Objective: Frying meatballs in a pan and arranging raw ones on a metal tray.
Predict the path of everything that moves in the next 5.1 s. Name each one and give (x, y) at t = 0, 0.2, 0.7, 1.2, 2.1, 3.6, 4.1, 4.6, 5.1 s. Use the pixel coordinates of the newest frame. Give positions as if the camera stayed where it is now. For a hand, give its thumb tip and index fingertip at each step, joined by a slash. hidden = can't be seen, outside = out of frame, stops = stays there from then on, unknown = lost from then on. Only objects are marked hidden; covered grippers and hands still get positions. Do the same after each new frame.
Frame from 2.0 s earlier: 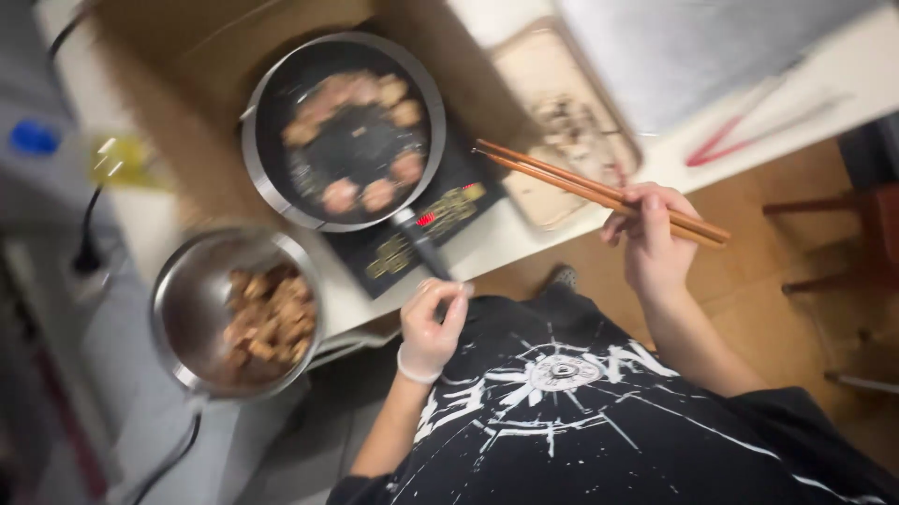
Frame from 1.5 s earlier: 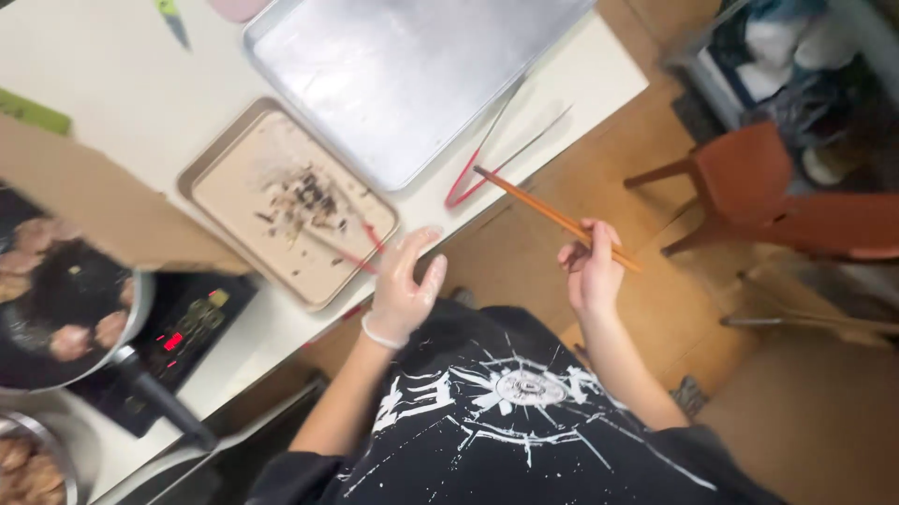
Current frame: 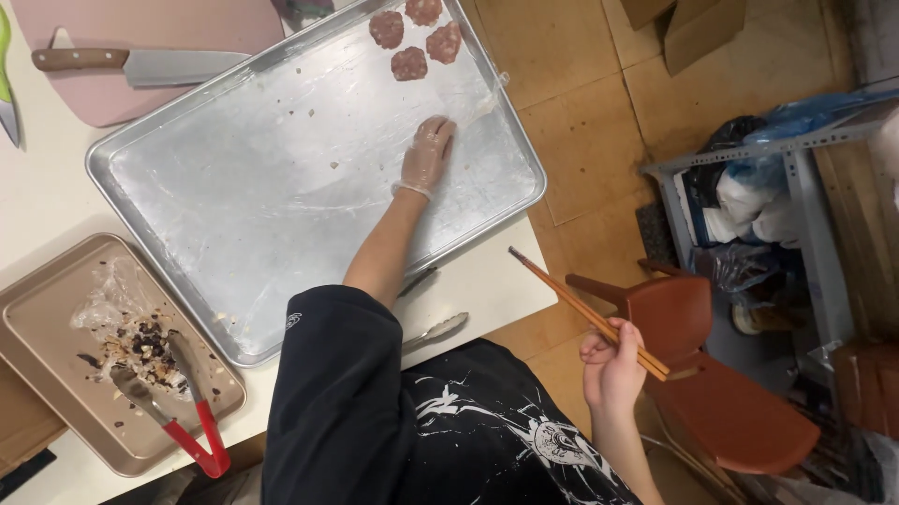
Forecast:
pair of wooden chopsticks: (589, 313) (588, 317) (556, 343) (557, 360) (494, 329) (308, 433) (421, 355) (543, 307) (538, 282)
pink raw meatball: (435, 133) (431, 141) (442, 130) (428, 147) (320, 264) outside stops
pink raw meatball: (409, 63) (409, 63) (409, 63) (409, 63) (409, 63) hidden hidden (402, 68) (394, 91)
left hand: (451, 139)/(452, 125) (447, 150)/(447, 131) (442, 147)/(451, 129) (432, 164)/(449, 147) (296, 281)/(297, 253) outside (130, 490)/(137, 456) (419, 85)/(411, 57) (429, 108)/(415, 76)
right hand: (628, 328)/(612, 324) (629, 334)/(612, 330) (595, 364)/(579, 360) (596, 383)/(581, 379) (533, 343)/(519, 342) (336, 464)/(325, 458) (450, 382)/(440, 373) (574, 325)/(562, 319) (570, 295)/(558, 291)

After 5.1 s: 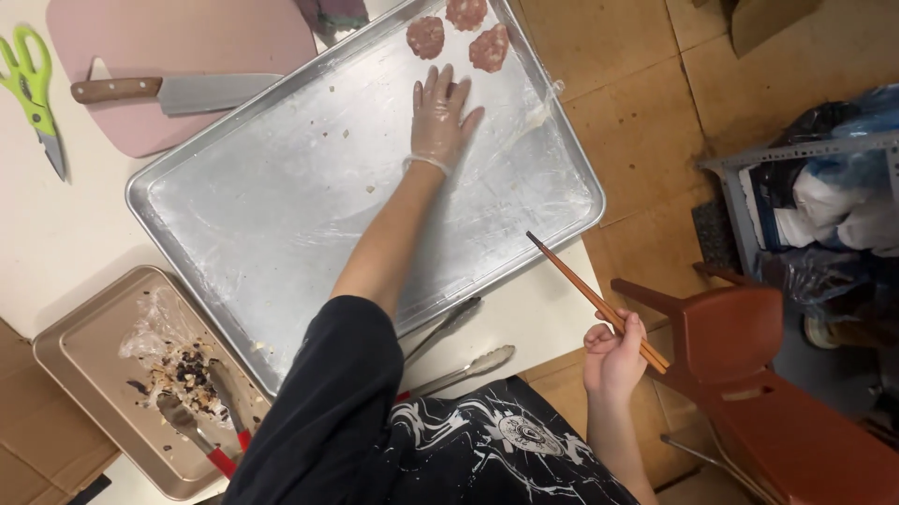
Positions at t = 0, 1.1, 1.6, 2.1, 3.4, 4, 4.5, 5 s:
pair of wooden chopsticks: (598, 302) (572, 275) (366, 314) outside outside outside outside outside
pink raw meatball: (441, 93) (368, 262) outside outside outside outside outside outside
left hand: (479, 112)/(465, 78) (338, 277)/(352, 245) outside outside outside outside outside outside
right hand: (636, 319)/(621, 313) (618, 292)/(598, 289) (413, 329)/(399, 330) outside outside outside outside outside

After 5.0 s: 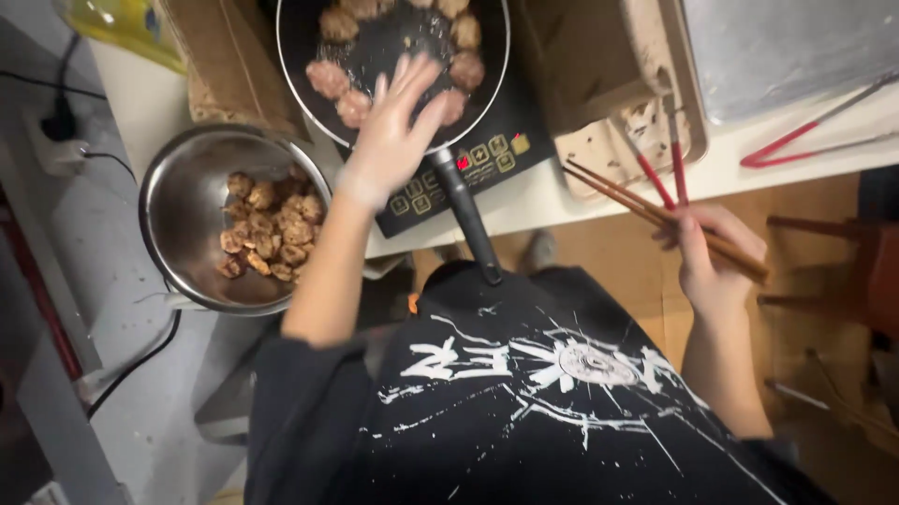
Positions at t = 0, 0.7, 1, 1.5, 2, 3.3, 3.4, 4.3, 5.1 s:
pair of wooden chopsticks: (666, 220) outside outside outside outside (472, 109) (478, 104) (448, 69) (442, 12)
pink raw meatball: (388, 121) (388, 121) (388, 121) (388, 121) hidden (417, 130) stops
browned meatball: (339, 24) (339, 24) (339, 24) (339, 24) (339, 24) (339, 24) (339, 24) (339, 24) (362, 38)
left hand: (440, 108)/(434, 68) (824, 280)/(798, 288) (891, 205)/(860, 201) outside (860, 186)/(835, 180) (500, 285)/(503, 273) (498, 282)/(501, 271) (463, 297)/(467, 287) (406, 293)/(413, 285)
right hand: (685, 215)/(675, 223) outside outside outside outside (477, 93)/(474, 98) (482, 88)/(477, 93) (448, 74)/(448, 68) outside

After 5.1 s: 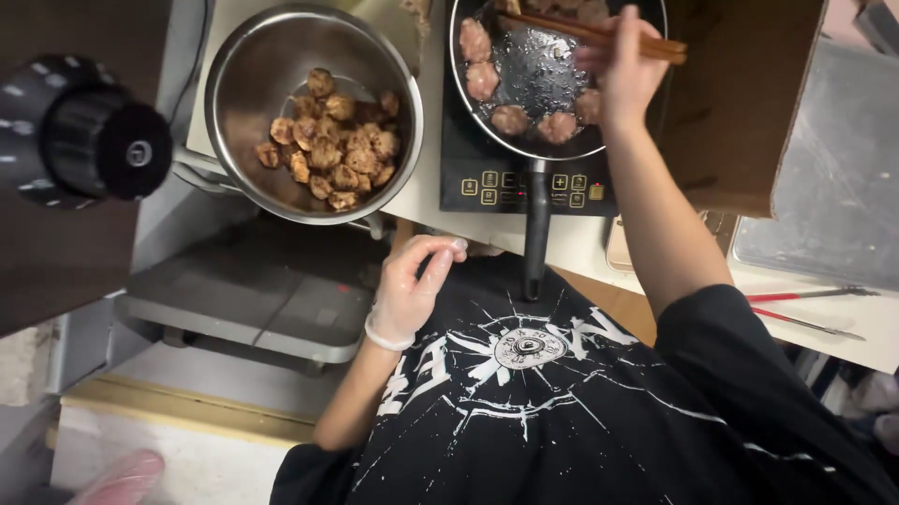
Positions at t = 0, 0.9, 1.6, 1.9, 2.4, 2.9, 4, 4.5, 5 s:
pair of wooden chopsticks: (593, 34) (612, 53) (684, 128) (687, 138) (632, 109) hidden (631, 115) (671, 91) (666, 126)
browned meatball: (607, 77) (607, 77) (607, 77) (607, 77) (607, 77) (607, 77) (579, 70) (610, 73) (609, 74)
browned meatball: hidden hidden (615, 43) hidden hidden hidden (592, 44) hidden hidden
left hand: (450, 256)/(458, 252) (402, 245)/(411, 240) (396, 235)/(406, 231) (424, 239)/(433, 234) (429, 243)/(438, 238) (427, 242)/(434, 239) (419, 238)/(425, 232) stops
right hand: (633, 14)/(609, 28) (666, 40)/(641, 50) (712, 131)/(694, 131) (702, 137)/(693, 139) (612, 117)/(623, 108) (661, 71)/(657, 81) (691, 149)/(677, 159) (706, 93)/(682, 94) (691, 126)/(676, 129)

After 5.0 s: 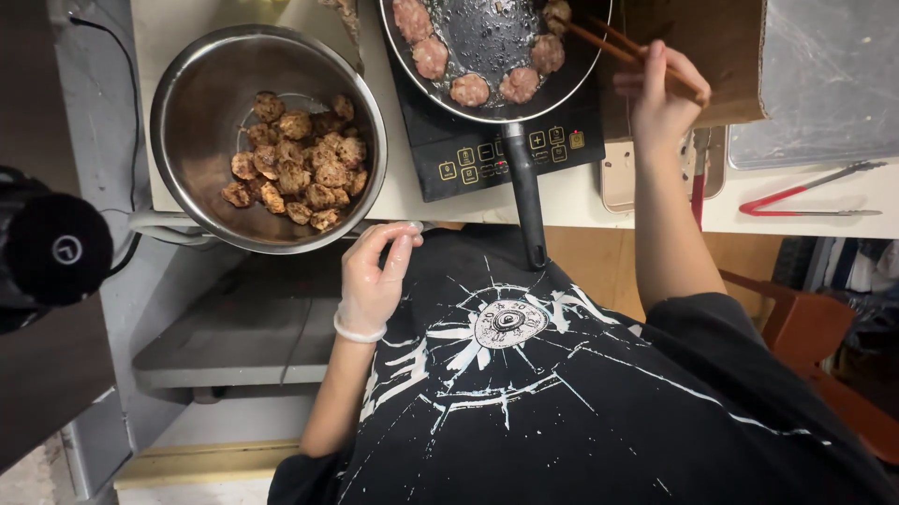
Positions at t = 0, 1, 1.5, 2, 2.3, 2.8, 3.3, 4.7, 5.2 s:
pair of wooden chopsticks: (629, 53) (608, 75) (624, 64) (616, 125) (778, 191) (838, 331) (895, 295) outside outside
left hand: (407, 236)/(413, 228) (421, 229)/(426, 222) (422, 228)/(426, 221) (456, 226)/(456, 228) (574, 240)/(554, 248) (844, 293)/(858, 277) outside outside outside
right hand: (655, 46)/(640, 54) (617, 70)/(606, 77) (642, 67)/(632, 69) (636, 131)/(622, 134) (808, 221)/(777, 209) (864, 367)/(846, 356) outside outside outside

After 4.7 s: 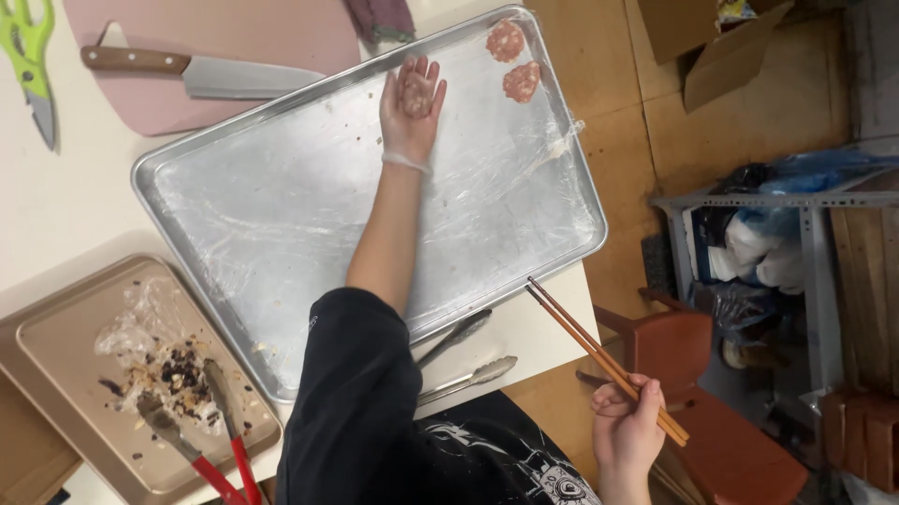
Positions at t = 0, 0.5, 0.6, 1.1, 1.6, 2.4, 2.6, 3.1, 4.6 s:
pair of wooden chopsticks: (607, 361) (579, 393) (552, 394) (403, 468) outside outside outside outside outside
pink raw meatball: (416, 94) (351, 307) (322, 366) outside outside outside outside outside outside
left hand: (398, 69)/(414, 57) (327, 292)/(341, 269) (296, 353)/(309, 342) outside outside outside outside outside outside
right hand: (656, 386)/(632, 380) (635, 421)/(610, 414) (603, 418)/(581, 414) (462, 479)/(441, 486) outside outside outside outside outside

